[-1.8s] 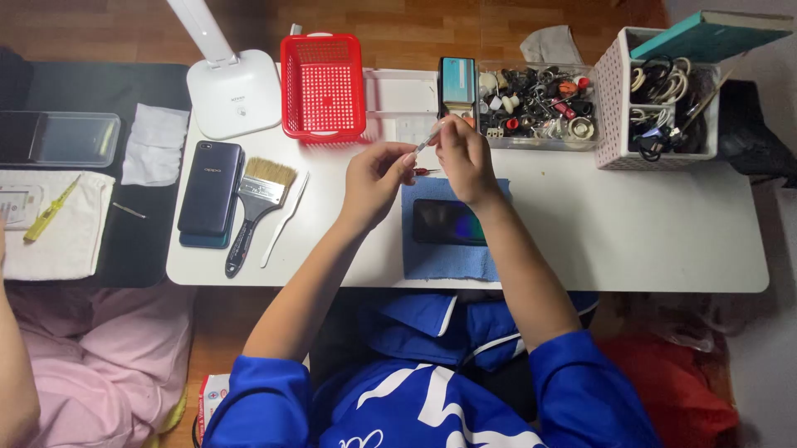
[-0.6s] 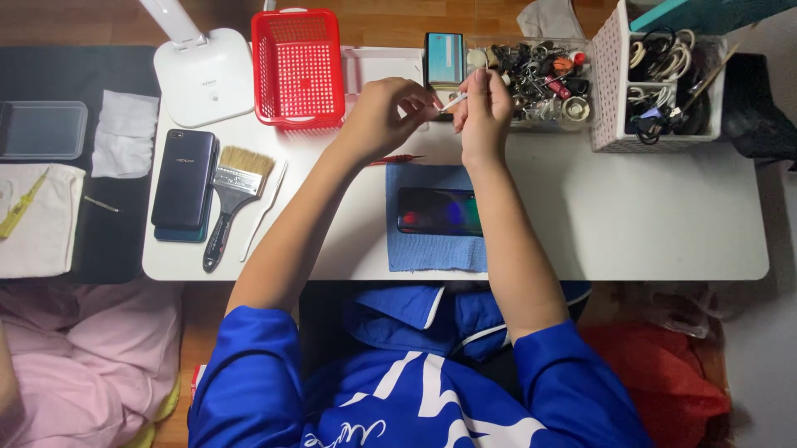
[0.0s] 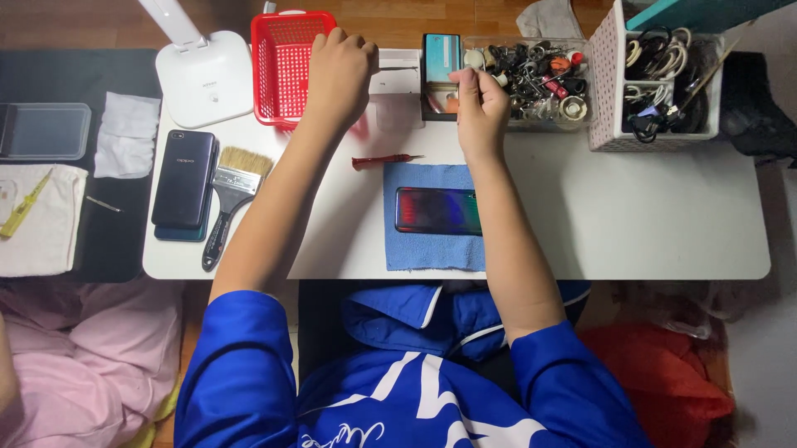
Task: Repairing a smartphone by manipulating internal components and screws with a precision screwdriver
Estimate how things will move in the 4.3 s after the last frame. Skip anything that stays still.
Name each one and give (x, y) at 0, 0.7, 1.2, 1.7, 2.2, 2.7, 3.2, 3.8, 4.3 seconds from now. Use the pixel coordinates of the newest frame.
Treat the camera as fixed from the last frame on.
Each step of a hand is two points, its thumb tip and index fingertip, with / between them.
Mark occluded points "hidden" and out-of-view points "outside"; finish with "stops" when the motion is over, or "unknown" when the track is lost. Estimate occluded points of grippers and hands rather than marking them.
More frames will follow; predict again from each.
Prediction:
thin metal pry blade: (396, 68) (391, 97) stops
red precision screwdriver: (384, 161) (384, 161) (384, 161) (384, 161) (384, 161) (385, 173) (524, 223) (497, 209) (452, 149)
black smartphone body: (440, 210) (440, 210) (440, 210) (440, 210) (440, 210) (440, 210) (454, 219) (454, 219) (442, 214)
left hand: (356, 66)/(366, 67) (356, 122)/(357, 124) (363, 209)/(351, 176) (363, 213)/(346, 173) (363, 212)/(348, 173) (349, 184)/(351, 180) (442, 251)/(439, 210) (429, 237)/(431, 209) (314, 240)/(304, 226)
right hand: (468, 70)/(449, 80) (463, 82)/(458, 57) (447, 96)/(441, 81) (442, 107)/(426, 99) (447, 111)/(427, 103) (444, 204)/(433, 193) (507, 202)/(494, 196) (485, 189)/(494, 180) (466, 158)/(475, 146)

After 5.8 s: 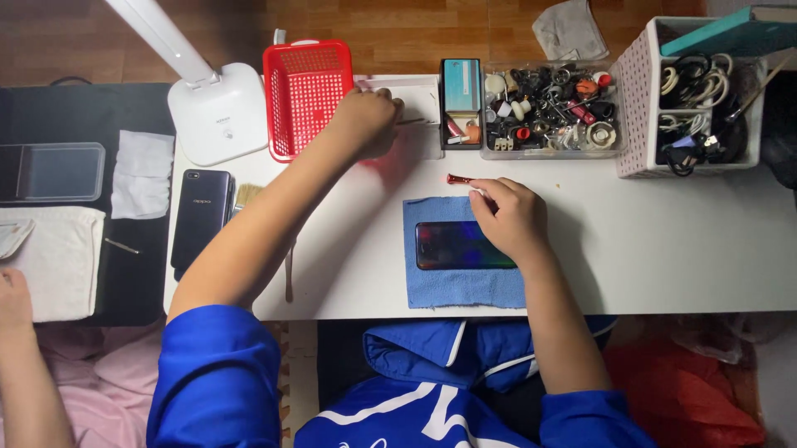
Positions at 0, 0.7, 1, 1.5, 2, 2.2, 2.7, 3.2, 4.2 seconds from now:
thin metal pry blade: (410, 121) (424, 123) (432, 124) (560, 198) (530, 226) (531, 236) (529, 237) (529, 238) (506, 278)
red precision screwdriver: (463, 180) (460, 186) (465, 160) (473, 189) stops
black smartphone body: (462, 245) (462, 245) (462, 245) (485, 241) stops
left hand: (393, 137)/(388, 116) (396, 140)/(401, 126) (421, 139)/(418, 131) (508, 277)/(507, 221) (507, 277)/(503, 226) (510, 275)/(505, 224) (509, 274)/(504, 225) (510, 274)/(505, 224) (503, 241)/(502, 224)
right hand: (475, 191)/(472, 185) (473, 194)/(470, 185) (479, 189)/(479, 168) (562, 203)/(542, 195) (537, 230)/(535, 226) (541, 233)/(531, 232) (540, 235)/(532, 236) (538, 238)/(528, 238) (513, 283)/(507, 277)

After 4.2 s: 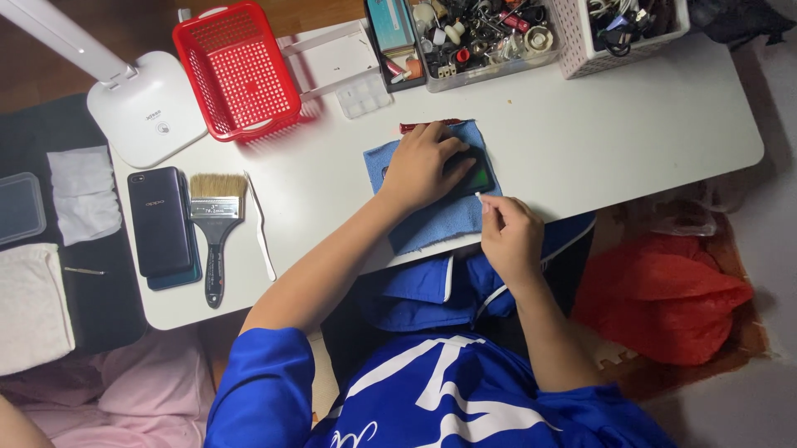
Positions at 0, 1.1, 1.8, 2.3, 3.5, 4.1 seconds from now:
thin metal pry blade: (481, 198) (473, 201) (440, 210) (417, 217) (469, 229) (396, 160)
black smartphone body: (458, 172) (459, 171) (460, 174) (456, 177) (440, 175) (401, 189)
left hand: (470, 163)/(465, 148) (465, 161)/(463, 148) (464, 161)/(459, 150) (463, 154)/(460, 149) (458, 224)/(466, 194) (466, 232)/(457, 202)
right hand: (489, 201)/(481, 197) (485, 204)/(476, 199) (446, 212)/(441, 207) (419, 220)/(415, 217) (487, 221)/(474, 220) (390, 160)/(391, 166)

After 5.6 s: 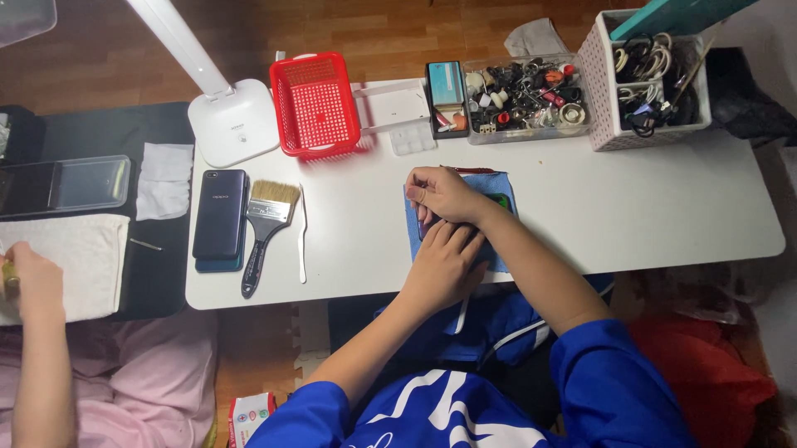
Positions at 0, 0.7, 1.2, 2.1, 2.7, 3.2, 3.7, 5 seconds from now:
thin metal pry blade: (412, 188) (425, 192) (422, 183) (431, 162) (435, 159) (435, 158) (442, 160) (465, 162)
black smartphone body: (479, 209) (435, 222) (439, 216) (442, 214) (443, 214) (444, 213) (455, 215) (464, 216)
right hand: (404, 190)/(411, 200) (413, 188)/(414, 196) (415, 177)/(416, 186) (419, 164)/(419, 174) (421, 164)/(420, 173) (422, 163)/(420, 173) (434, 165)/(434, 174) (458, 161)/(455, 170)

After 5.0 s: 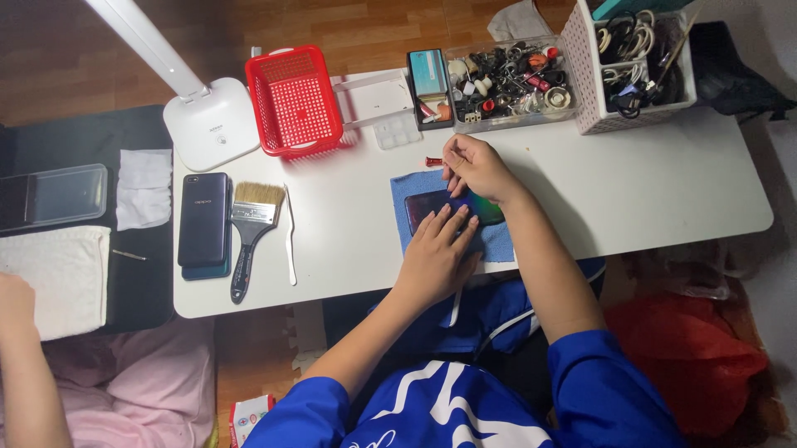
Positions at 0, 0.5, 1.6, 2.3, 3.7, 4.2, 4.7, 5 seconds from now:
thin metal pry blade: (452, 152) (452, 151) (457, 151) (459, 149) (484, 147) (496, 150) (521, 170) (528, 180)
right hand: (445, 152)/(443, 160) (444, 150)/(443, 159) (448, 151)/(447, 161) (450, 150)/(448, 158) (474, 150)/(474, 160) (485, 148)/(486, 157) (515, 161)/(510, 168) (528, 169)/(521, 178)

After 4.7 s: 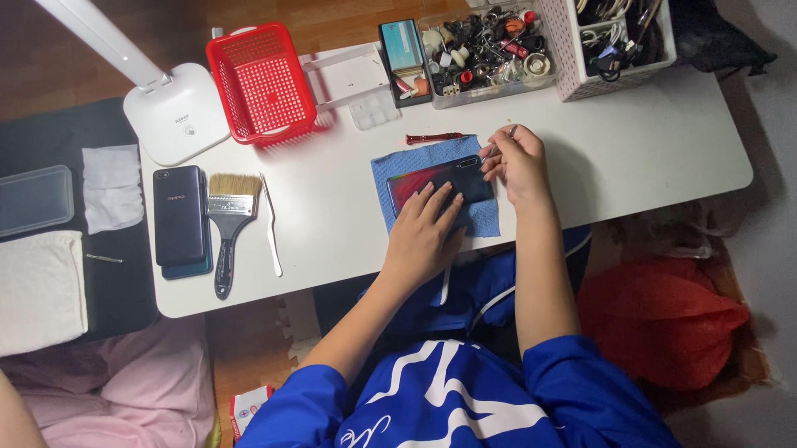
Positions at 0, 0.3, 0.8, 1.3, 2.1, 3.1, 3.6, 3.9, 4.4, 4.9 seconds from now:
thin metal pry blade: (503, 141) (510, 150) (494, 143) (514, 165) (509, 177) (510, 172) (512, 168) stops
iridescent phone back cover: (440, 184) (439, 183) (430, 189) (424, 165) (221, 114) (259, 85) stops
white toothbrush: (217, 32) (217, 32) (217, 32) (217, 32) (217, 32) hidden hidden hidden (199, 152) (176, 111)
left hand: (462, 229)/(462, 197) (455, 222)/(459, 191) (415, 215)/(426, 187) (407, 203)/(392, 164) (207, 137)/(202, 132) (222, 8)/(213, 12) (217, 28)/(200, 23) (168, 19)/(150, 15) (151, 93)/(137, 83) (282, 149)/(264, 118)
right hand: (496, 132)/(492, 140) (510, 139)/(504, 148) (490, 139)/(482, 146) (511, 159)/(503, 164) (509, 167)/(502, 172) (509, 168)/(502, 171) (520, 160)/(511, 167) (518, 155)/(512, 157) (513, 165)/(507, 169) (517, 162)/(511, 162)

